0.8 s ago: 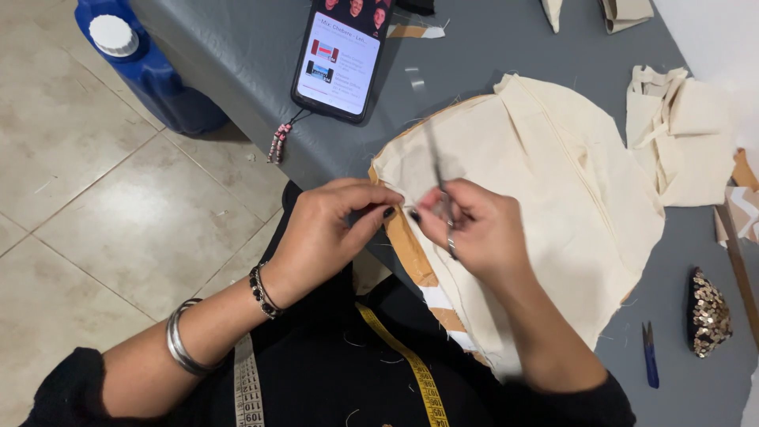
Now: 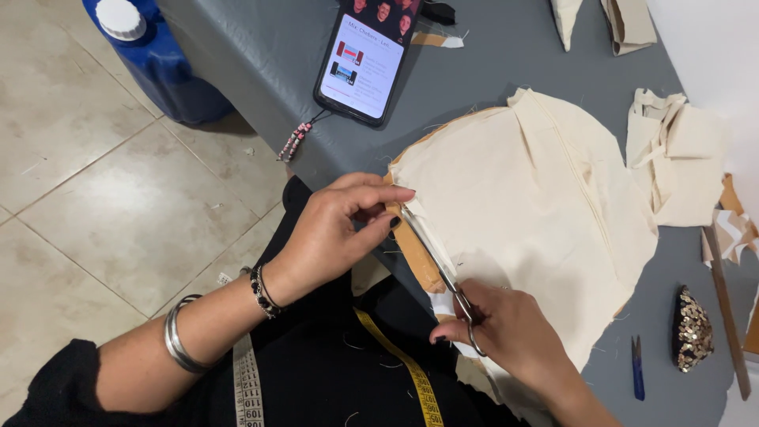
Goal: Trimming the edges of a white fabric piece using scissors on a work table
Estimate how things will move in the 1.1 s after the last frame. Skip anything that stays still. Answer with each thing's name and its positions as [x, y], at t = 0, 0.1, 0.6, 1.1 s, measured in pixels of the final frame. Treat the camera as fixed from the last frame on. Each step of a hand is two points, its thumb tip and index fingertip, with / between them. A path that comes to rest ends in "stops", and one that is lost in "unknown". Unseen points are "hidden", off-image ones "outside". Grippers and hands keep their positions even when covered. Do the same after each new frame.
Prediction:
left hand: [390, 218]/[412, 196] [390, 218]/[412, 196] [384, 217]/[405, 188] [385, 218]/[402, 182]
right hand: [431, 329]/[475, 324] [431, 326]/[471, 320] [434, 323]/[479, 314] [430, 314]/[477, 305]

